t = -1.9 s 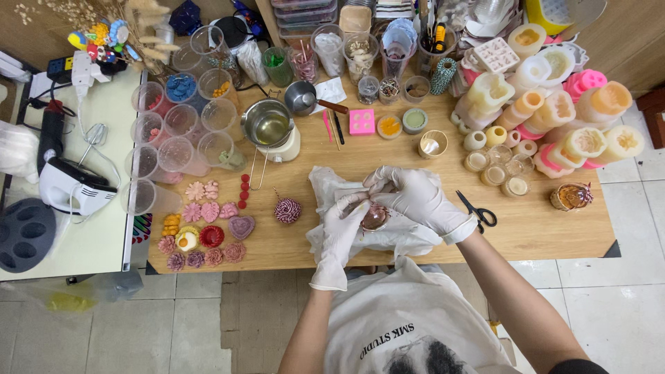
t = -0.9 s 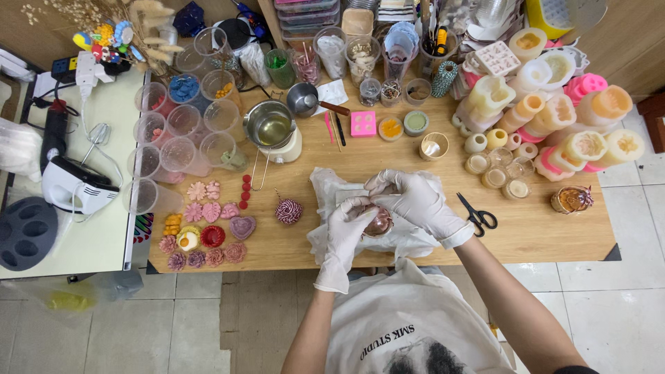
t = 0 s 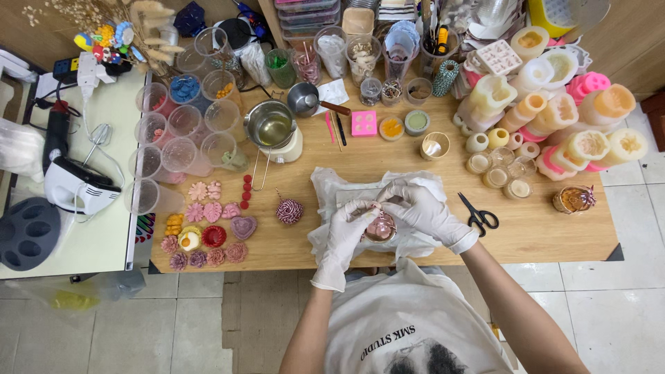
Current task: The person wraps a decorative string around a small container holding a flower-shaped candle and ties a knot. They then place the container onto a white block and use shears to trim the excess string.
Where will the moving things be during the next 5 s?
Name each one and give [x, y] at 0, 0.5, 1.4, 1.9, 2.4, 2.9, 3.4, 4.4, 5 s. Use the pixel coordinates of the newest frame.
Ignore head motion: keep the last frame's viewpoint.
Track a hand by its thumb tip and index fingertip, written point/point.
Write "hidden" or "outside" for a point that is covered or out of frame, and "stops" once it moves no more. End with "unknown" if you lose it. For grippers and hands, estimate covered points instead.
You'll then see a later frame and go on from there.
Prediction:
small round container with pink flower candle: [380, 226] [379, 227] [377, 231] [378, 246] [373, 260] [370, 262] [374, 269] [362, 213] [366, 213]
length of red and white string: [378, 208] [377, 206] [380, 212] [378, 218] [364, 238] [359, 245] [356, 250] [312, 241] [353, 230]
left hand: [375, 212]/[376, 206] [375, 211]/[374, 207] [375, 215]/[375, 208] [375, 218]/[375, 209] [360, 237]/[358, 230] [349, 250]/[348, 244] [345, 251]/[343, 244] [305, 241]/[302, 232] [350, 231]/[346, 217]
right hand: [382, 208]/[380, 204] [387, 209]/[387, 206] [382, 218]/[391, 205] [383, 224]/[382, 205] [394, 261]/[397, 241] [369, 280]/[358, 249] [375, 292]/[365, 258] [353, 216]/[374, 211] [369, 231]/[367, 226]

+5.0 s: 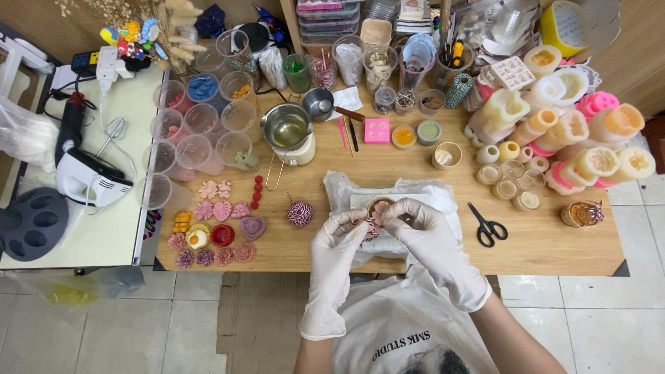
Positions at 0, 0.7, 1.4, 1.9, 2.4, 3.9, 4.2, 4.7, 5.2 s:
length of red and white string: [369, 228] [377, 236] [376, 223] [416, 256] [372, 264] [413, 259] [408, 264] [392, 259] [377, 253]
left hand: [366, 228]/[362, 215] [358, 218]/[363, 207] [293, 213]/[294, 192] [281, 245]/[290, 226] [360, 261]/[360, 227] [405, 270]/[412, 271] [386, 261]/[397, 254] [364, 249]/[371, 244] [320, 238]/[323, 232]
right hand: [384, 229]/[382, 225] [404, 211]/[400, 212] [452, 218]/[443, 193] [523, 229]/[512, 224] [393, 263]/[380, 255] [432, 264]/[427, 252] [424, 279]/[427, 269] [425, 281]/[421, 274] [432, 276]/[423, 272]

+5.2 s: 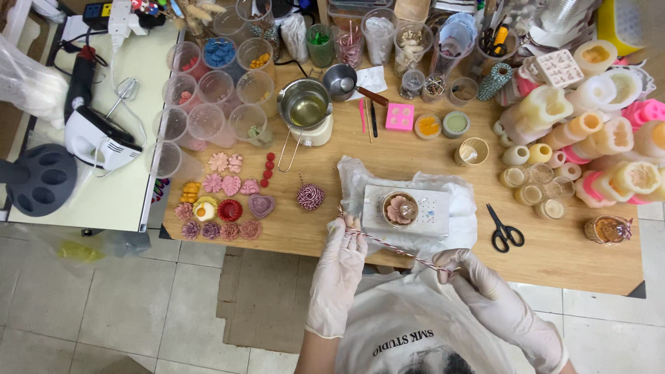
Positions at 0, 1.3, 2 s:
left hand: [336, 225]/[339, 219] [390, 253]/[382, 218] [393, 209]/[386, 214]
right hand: [450, 279]/[441, 274] [422, 260]/[411, 258] [416, 210]/[420, 194]

